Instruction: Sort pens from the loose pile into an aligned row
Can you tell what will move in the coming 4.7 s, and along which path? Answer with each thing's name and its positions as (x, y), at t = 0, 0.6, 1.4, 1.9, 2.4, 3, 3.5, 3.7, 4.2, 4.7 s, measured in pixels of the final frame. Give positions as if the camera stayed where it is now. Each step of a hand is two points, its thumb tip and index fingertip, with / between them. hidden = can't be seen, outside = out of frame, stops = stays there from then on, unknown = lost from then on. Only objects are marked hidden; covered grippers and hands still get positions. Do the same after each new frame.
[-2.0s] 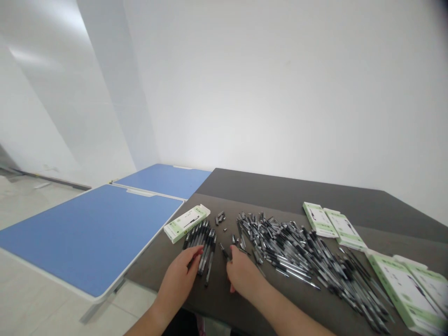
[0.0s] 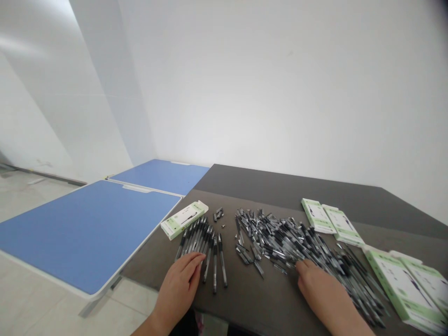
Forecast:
clear pen with black grip: hidden (272, 236) (274, 241) (274, 241) (253, 251) (255, 248) (261, 244) (261, 244) (256, 250) (254, 253)
thin pen refill: hidden hidden hidden (231, 229) (233, 213) (246, 222) hidden hidden hidden hidden
small silver pen tip: hidden hidden hidden hidden hidden hidden (230, 228) (232, 229) (237, 231) (245, 234)
left hand: (199, 268)/(205, 258) (230, 223)/(230, 227) (233, 222)/(229, 218) (236, 216)/(231, 214) (230, 206)/(230, 215) (248, 219)/(247, 224) (228, 226)/(231, 227) (230, 229)/(232, 234) (236, 219)/(236, 220) (245, 230)/(244, 232)
right hand: (306, 274)/(298, 274) (271, 235)/(267, 234) (274, 240)/(269, 238) (273, 242)/(268, 240) (259, 262)/(255, 268) (259, 257)/(256, 263) (262, 249)/(259, 255) (261, 249)/(260, 256) (258, 257)/(258, 267) (257, 258)/(255, 266)

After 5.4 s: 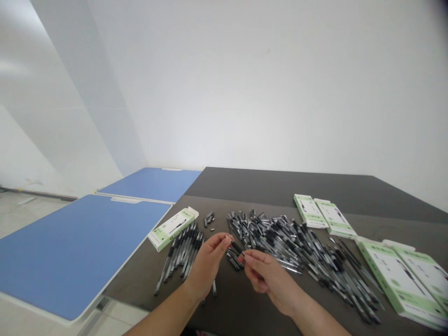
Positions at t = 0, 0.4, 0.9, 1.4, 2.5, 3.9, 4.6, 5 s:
clear pen with black grip: (243, 253) (244, 251) (250, 246) (245, 249) (232, 273) hidden hidden hidden
clear and black pen cap: hidden hidden (208, 220) (214, 232) (216, 270) hidden hidden hidden
green and white pen box: (174, 229) (174, 229) (174, 229) (174, 229) (174, 229) (165, 222) stops
left hand: (231, 241)/(234, 242) (235, 236)/(239, 237) (207, 221)/(203, 222) (216, 234)/(215, 233) (216, 274)/(223, 265) (188, 269)/(193, 253) (191, 267)/(194, 249) (225, 278)/(233, 263)
right hand: (245, 256)/(240, 262) (248, 253)/(244, 264) (253, 244)/(248, 252) (245, 253)/(245, 265) (236, 278)/(238, 293) (202, 262)/(197, 256) (224, 258)/(218, 252) (287, 257)/(282, 258)

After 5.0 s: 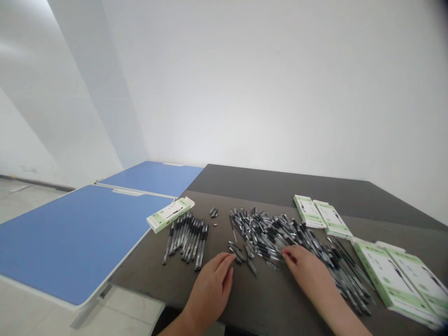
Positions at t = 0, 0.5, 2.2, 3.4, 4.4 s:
clear pen with black grip: hidden hidden (267, 233) (249, 245) (249, 244)
thin pen refill: (232, 227) (232, 227) (228, 217) (244, 213) hidden
left hand: (229, 270)/(236, 256) (229, 271)/(238, 258) (230, 217)/(227, 218) (237, 223)/(239, 220) (234, 225)/(234, 220)
right hand: (286, 253)/(282, 254) (288, 261)/(285, 266) (269, 237)/(270, 245) (253, 254)/(251, 258) (254, 257)/(250, 261)

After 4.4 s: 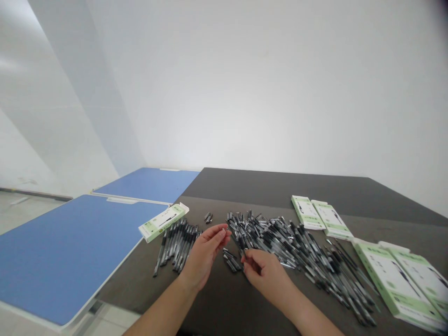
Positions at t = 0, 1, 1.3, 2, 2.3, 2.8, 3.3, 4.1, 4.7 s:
clear pen with black grip: (244, 251) (241, 251) (243, 249) (242, 253) (242, 258) (243, 255) (243, 255) (249, 256) (261, 246)
small silver pen tip: (229, 231) (227, 238) (229, 239) (229, 240) (230, 243) (230, 241) (232, 243) (239, 239) (239, 240)
left hand: (226, 232)/(227, 227) (226, 237)/(228, 238) (226, 237)/(231, 236) (229, 240)/(234, 240) (229, 241)/(235, 242) (230, 240)/(235, 240) (233, 243)/(238, 242) (239, 239)/(245, 242) (249, 283)/(254, 279)
right hand: (249, 265)/(245, 270) (245, 258)/(239, 258) (243, 256)/(240, 244) (240, 257)/(239, 255) (241, 257)/(235, 270) (238, 260)/(239, 260) (240, 254)/(236, 264) (247, 256)/(245, 268) (259, 239)/(253, 246)

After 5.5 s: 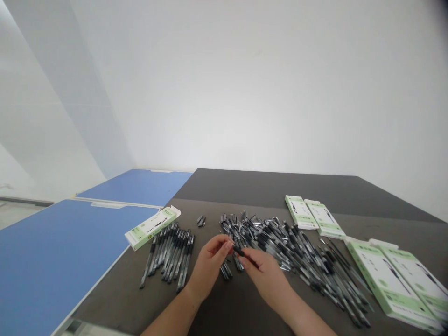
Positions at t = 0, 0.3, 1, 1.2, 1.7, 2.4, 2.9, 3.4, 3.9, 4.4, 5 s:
clear pen with black grip: (245, 256) (242, 261) (244, 254) (242, 257) (239, 262) (236, 256) (212, 280) (200, 259) (192, 264) stops
small silver pen tip: (232, 245) (232, 247) (229, 250) (228, 256) hidden hidden hidden hidden hidden hidden hidden
clear and black pen cap: hidden hidden (215, 251) (217, 255) (224, 261) (223, 249) (200, 270) (199, 243) (195, 244) stops
left hand: (232, 244)/(233, 244) (231, 245)/(234, 245) (219, 255)/(222, 249) (219, 258)/(223, 254) (226, 262)/(231, 258) (195, 288)/(200, 272) (192, 271)/(200, 256) (171, 273)/(178, 263) (173, 275)/(180, 265) (173, 276)/(181, 266) (182, 281)/(188, 271)
right hand: (239, 258)/(241, 270) (240, 259)/(235, 273) (246, 258)/(240, 257) (244, 261)/(239, 262) (243, 264)/(237, 265) (239, 261)/(231, 262) (216, 284)/(213, 298) (198, 277)/(195, 261) (262, 242)/(258, 241) (257, 247)/(258, 250) (262, 233)/(259, 241)

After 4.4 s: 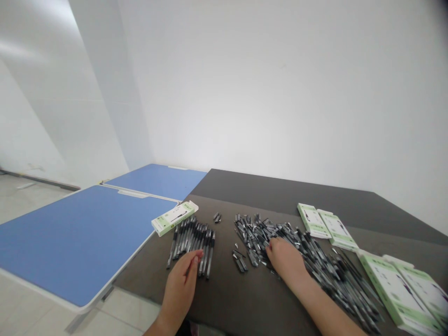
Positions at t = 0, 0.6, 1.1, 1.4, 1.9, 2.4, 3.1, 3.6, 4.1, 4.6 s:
clear pen with black grip: hidden (276, 228) (269, 245) (270, 245) (262, 249) (255, 253) (256, 251) (256, 252) (262, 244) (262, 240)
thin pen refill: hidden hidden hidden hidden (240, 237) (229, 229) (229, 231) (236, 233) hidden hidden
left hand: (197, 260)/(202, 253) (205, 266)/(209, 258) (242, 242)/(244, 240) (245, 241)/(246, 242) (239, 235)/(240, 236) (227, 228)/(228, 229) (226, 228)/(227, 229) (237, 233)/(238, 234) (241, 242)/(244, 241) (237, 246)/(241, 250)
right hand: (270, 247)/(271, 250) (277, 234)/(272, 241) (269, 248)/(270, 252) (272, 245)/(272, 252) (259, 244)/(258, 258) (253, 252)/(254, 266) (254, 252)/(258, 266) (254, 253)/(257, 267) (267, 237)/(259, 249) (264, 238)/(258, 250)

